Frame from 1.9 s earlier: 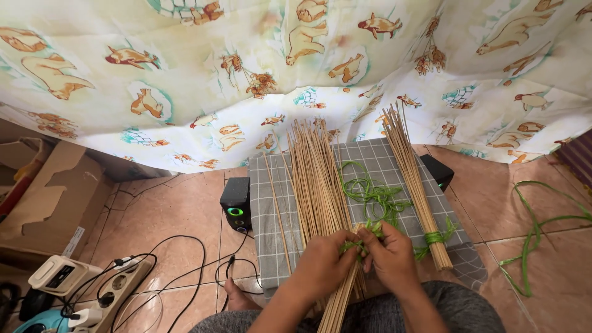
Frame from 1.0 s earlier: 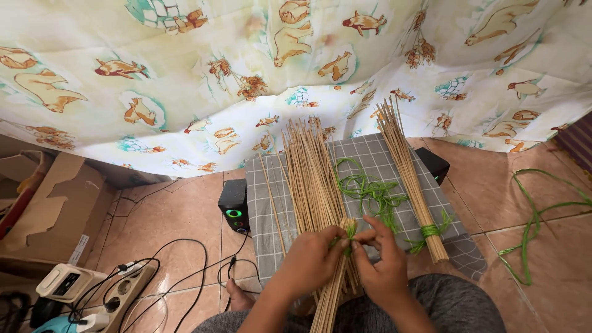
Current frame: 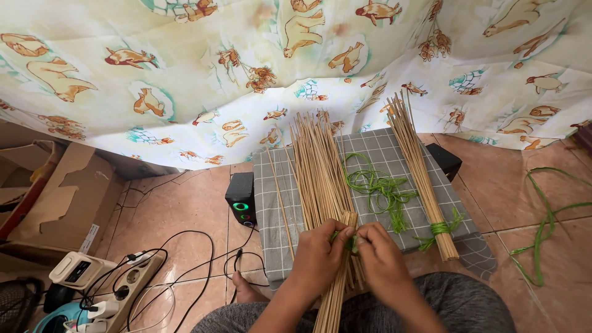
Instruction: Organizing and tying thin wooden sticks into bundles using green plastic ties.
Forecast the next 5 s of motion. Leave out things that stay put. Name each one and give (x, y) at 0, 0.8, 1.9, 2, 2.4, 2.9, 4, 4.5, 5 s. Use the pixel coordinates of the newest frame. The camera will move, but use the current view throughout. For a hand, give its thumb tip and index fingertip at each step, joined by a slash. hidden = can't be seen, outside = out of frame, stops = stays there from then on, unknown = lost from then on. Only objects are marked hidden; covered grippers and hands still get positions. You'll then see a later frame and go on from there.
tied bundle of wooden sticks: (334, 291) (331, 282) (452, 169) (429, 170) (421, 166) (414, 159) (428, 177) stops
bunch of thin wooden sticks: (314, 192) (314, 192) (314, 192) (314, 192) (314, 192) (314, 192) (310, 195) (311, 195) (327, 192)
single thin wooden stick: (281, 203) (281, 203) (281, 203) (281, 203) (281, 203) (281, 203) (292, 181) (289, 186) (306, 189)
left hand: (348, 232)/(347, 235) (324, 221)/(333, 203) (285, 210)/(286, 202) (288, 215)/(289, 207) (296, 216)/(293, 209) (310, 218)/(286, 203) (333, 228)/(310, 198) (328, 232)/(305, 199) (326, 226)/(298, 197)
right hand: (361, 240)/(356, 244) (368, 260)/(352, 241) (472, 221)/(478, 211) (450, 209)/(455, 214) (424, 219)/(445, 192) (414, 214)/(438, 191) (344, 244)/(345, 210) (346, 242)/(351, 206) (349, 244)/(354, 208)

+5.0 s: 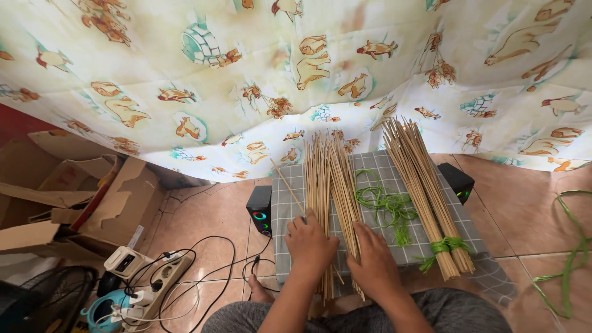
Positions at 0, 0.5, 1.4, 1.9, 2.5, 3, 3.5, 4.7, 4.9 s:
bunch of thin wooden sticks: (317, 205) (319, 196) (299, 222) (369, 134) (316, 131) (320, 139) (335, 151) (253, 160) (273, 159)
bunch of thin wooden sticks: (346, 208) (351, 207) (347, 206) (287, 222) stops
green plastic ties: (387, 203) (387, 203) (387, 203) (387, 203) (387, 203) (375, 187) (362, 206) (381, 205) (385, 203)
single thin wooden stick: (297, 202) (294, 189) hidden hidden hidden hidden hidden hidden hidden
left hand: (331, 238)/(307, 210) (322, 229)/(301, 197) (310, 251)/(308, 228) (331, 235)/(333, 220) (322, 217)/(318, 212) (333, 218)/(333, 211) (334, 219)/(331, 230) (290, 213)/(293, 217) (295, 216)/(295, 214)
right hand: (351, 255)/(357, 223) (350, 256)/(359, 224) (342, 247)/(350, 224) (299, 205)/(305, 167) (355, 203)/(364, 182) (391, 185)/(389, 177) (388, 197)/(387, 191) (408, 201)/(403, 194) (440, 181)/(437, 173)

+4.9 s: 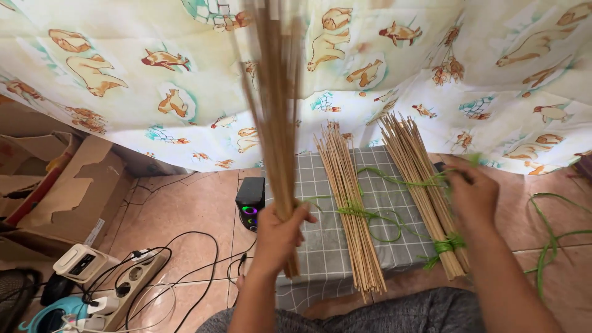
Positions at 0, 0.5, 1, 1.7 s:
bunch of thin wooden sticks: (278, 143) (254, 133) (375, 135) (270, 144)
green plastic ties: (388, 196) (378, 189) (393, 209) (377, 207)
left hand: (304, 208)/(302, 206) (287, 204)/(286, 201) (365, 240)/(362, 235) (302, 207)/(308, 207)
right hand: (448, 176)/(444, 167) (449, 184)/(451, 177) (381, 234)/(377, 200) (470, 207)/(463, 199)

